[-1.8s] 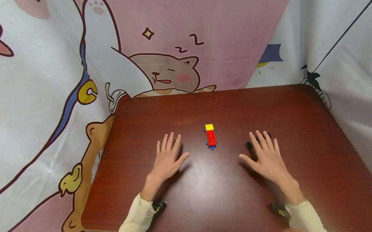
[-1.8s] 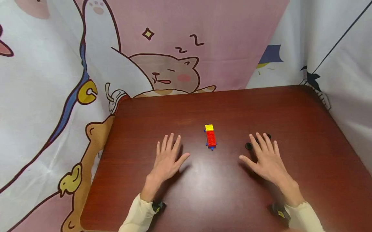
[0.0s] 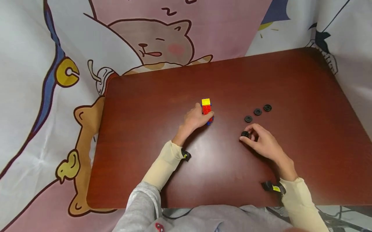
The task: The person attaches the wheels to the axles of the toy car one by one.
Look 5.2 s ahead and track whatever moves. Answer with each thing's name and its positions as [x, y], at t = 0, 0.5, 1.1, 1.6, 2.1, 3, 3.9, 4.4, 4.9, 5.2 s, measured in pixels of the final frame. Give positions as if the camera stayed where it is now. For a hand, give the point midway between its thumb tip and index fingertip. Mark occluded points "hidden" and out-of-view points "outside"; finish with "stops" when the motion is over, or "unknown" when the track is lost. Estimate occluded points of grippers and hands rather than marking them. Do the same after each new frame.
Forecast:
red, yellow and blue toy car: [207, 111] [204, 104] [196, 96] [200, 96] stops
black toy wheel: [245, 134] [225, 110] [209, 102] [205, 104] [206, 104] [206, 107] [206, 106] [207, 107] [204, 105] [204, 105]
left hand: [212, 113] [208, 106] [202, 97] [204, 98] [207, 100] [208, 101] [207, 99] [208, 102] [205, 100] [205, 99]
right hand: [248, 137] [228, 110] [213, 100] [210, 105] [210, 104] [210, 105] [211, 106] [212, 106] [226, 114] [259, 120]

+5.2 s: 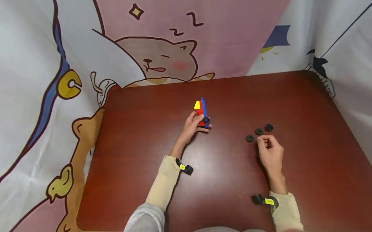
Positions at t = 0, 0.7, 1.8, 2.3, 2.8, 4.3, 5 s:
red, yellow and blue toy car: [202, 113] [202, 114] [203, 122] [204, 126] [202, 127] [201, 118] [207, 114]
black toy wheel: [206, 121] [206, 121] [206, 131] [204, 135] [201, 137] [207, 127] hidden
black toy wheel: [251, 139] [245, 137] [216, 117] [210, 119] [206, 120] [206, 111] hidden
right hand: [261, 139] [248, 137] [222, 117] [214, 117] [212, 118] [207, 123] [215, 118]

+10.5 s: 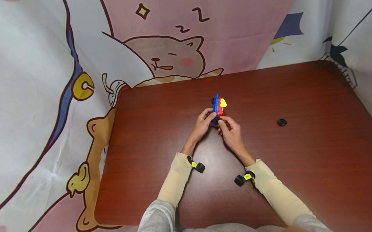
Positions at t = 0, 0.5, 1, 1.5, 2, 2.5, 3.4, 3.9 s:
red, yellow and blue toy car: [219, 110] [217, 110] [220, 110] [220, 111] [217, 111] [216, 113] [216, 118] [217, 120]
black toy wheel: [217, 121] [215, 121] hidden hidden hidden [215, 123] [214, 127] [214, 128]
black toy wheel: [282, 122] [282, 122] [282, 122] [282, 122] [282, 122] [282, 122] [279, 122] [265, 118]
right hand: [223, 120] [222, 121] [223, 121] [224, 119] [226, 119] [225, 118] [291, 117] [269, 117]

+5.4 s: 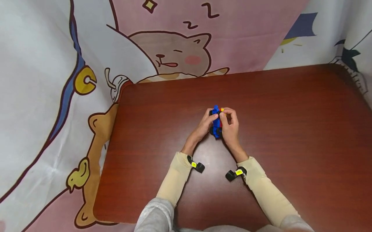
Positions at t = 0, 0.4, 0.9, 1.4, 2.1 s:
red, yellow and blue toy car: [217, 122] [217, 123] [217, 125] [210, 122] [215, 117]
black toy wheel: [220, 131] [217, 132] [215, 133] [207, 131] [211, 127]
black toy wheel: [221, 115] [220, 114] [213, 113] [206, 112] [209, 111]
left hand: [222, 113] [223, 113] [221, 114] [215, 112] [212, 107]

